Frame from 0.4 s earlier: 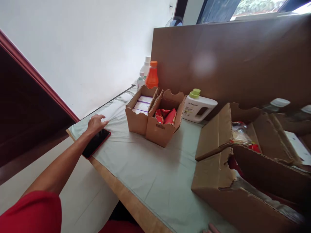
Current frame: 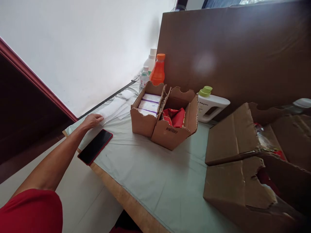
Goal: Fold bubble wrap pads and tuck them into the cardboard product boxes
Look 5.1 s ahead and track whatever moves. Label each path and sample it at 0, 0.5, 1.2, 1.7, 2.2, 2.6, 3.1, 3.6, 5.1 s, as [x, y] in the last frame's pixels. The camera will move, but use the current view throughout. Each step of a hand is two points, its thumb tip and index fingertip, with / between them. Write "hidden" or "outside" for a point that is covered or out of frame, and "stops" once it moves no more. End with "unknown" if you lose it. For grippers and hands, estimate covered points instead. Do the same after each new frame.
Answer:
bubble wrap sheet: [109, 111] [133, 140] outside outside outside outside outside outside [188, 211]

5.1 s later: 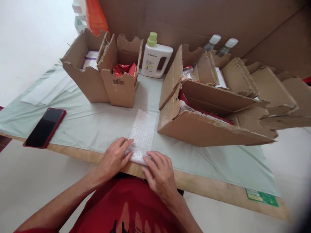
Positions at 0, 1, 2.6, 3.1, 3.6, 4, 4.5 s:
cardboard box with white and maroon pouches: [211, 120] [211, 120] [211, 120] [211, 120] [211, 120] [212, 122] [164, 116]
bubble wrap sheet: [141, 137] [141, 139] outside [197, 107] [200, 109] [200, 109] [157, 107]
left hand: [129, 151]/[134, 142] [132, 142]/[133, 135] [151, 152]/[152, 137] unknown
right hand: [147, 163]/[143, 157] [146, 157]/[142, 149] outside [211, 107]/[211, 107] [241, 104]/[243, 105] [235, 140]/[237, 129] [190, 149]/[207, 124]

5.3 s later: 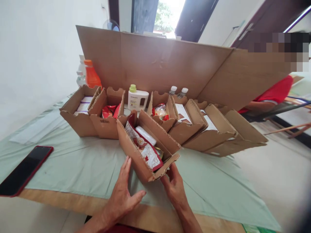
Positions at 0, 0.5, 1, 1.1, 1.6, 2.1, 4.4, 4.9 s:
cardboard box with white and maroon pouches: [146, 146] [138, 132] [136, 114] stops
cardboard box with red snack bags: [108, 113] [108, 113] [108, 113] [108, 113] [108, 113] [115, 152] [168, 144] [168, 144]
bubble wrap sheet: [146, 135] [142, 127] [142, 110] stops
bubble wrap sheet: [39, 127] [39, 127] [39, 127] [39, 127] [39, 127] [39, 127] [39, 127] [46, 121]
left hand: [138, 188]/[130, 160] [127, 158]/[125, 143] [124, 142]/[122, 131] [126, 143]/[122, 130] [128, 163]/[134, 149] [79, 166]/[79, 159] [68, 140]/[73, 133] [41, 128]/[36, 125]
right hand: [159, 170]/[162, 158] [145, 166]/[151, 149] [158, 138]/[160, 126] [160, 129]/[165, 116] [117, 128]/[114, 113] [144, 168]/[133, 165] unknown

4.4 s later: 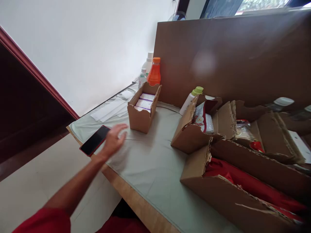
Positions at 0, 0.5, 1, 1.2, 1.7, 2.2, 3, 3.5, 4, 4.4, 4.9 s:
cardboard box with red snack bags: [248, 186] [248, 186] [248, 186] [248, 186] [248, 186] [269, 213] [293, 216] stops
bubble wrap sheet: [109, 110] [111, 110] [113, 145] [141, 173] [185, 213] [184, 210] [182, 212] [173, 203] [172, 181] [170, 183] [166, 185]
left hand: [126, 133]/[130, 128] [107, 115]/[105, 111] [121, 146]/[121, 149] [153, 180]/[154, 178] [176, 199]/[179, 187] [210, 204]/[210, 185] [150, 169]/[150, 170] [166, 178]/[172, 168] [156, 187]/[162, 175] [158, 207]/[167, 197] [157, 189]/[161, 181]

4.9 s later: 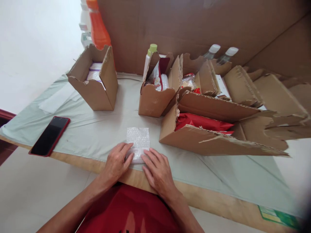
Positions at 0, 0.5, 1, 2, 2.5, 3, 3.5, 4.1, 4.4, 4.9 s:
cardboard box with red snack bags: [214, 127] [214, 127] [214, 127] [214, 127] [223, 132] [221, 126] [199, 153] [177, 143] [109, 138] [110, 117]
bubble wrap sheet: [138, 146] [141, 156] [139, 154] outside [236, 137] [186, 125] [169, 150] [144, 145] [99, 152] [109, 138]
left hand: [131, 152]/[134, 145] [131, 152]/[134, 145] [128, 152]/[130, 145] [180, 142]/[199, 128] [176, 140]/[195, 141] [168, 141]/[166, 115] unknown
right hand: [147, 165]/[141, 158] [150, 164]/[147, 156] [145, 165]/[141, 156] outside [179, 131]/[180, 135] outside [218, 174]/[244, 158] [200, 166]/[215, 147] [142, 129]/[152, 104] [133, 115]/[136, 99]

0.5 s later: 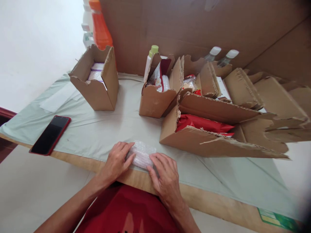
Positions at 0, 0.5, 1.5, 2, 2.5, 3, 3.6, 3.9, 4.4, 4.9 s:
cardboard box with red snack bags: [215, 129] [215, 129] [215, 129] [223, 133] [221, 127] [198, 154] [177, 143] [109, 139] [110, 118] [128, 88]
bubble wrap sheet: [141, 156] [139, 154] outside [235, 138] [186, 126] [169, 151] [144, 146] [99, 152] [109, 139] hidden
left hand: [131, 153]/[134, 145] [128, 153]/[129, 145] [180, 142]/[199, 129] [176, 140]/[195, 142] [168, 141]/[166, 116] unknown
right hand: [150, 165]/[147, 156] [145, 165]/[141, 157] outside [179, 132]/[180, 136] outside [217, 174]/[244, 159] [200, 167]/[215, 148] [142, 130]/[153, 105] [133, 116]/[136, 99] [147, 121]/[145, 116]

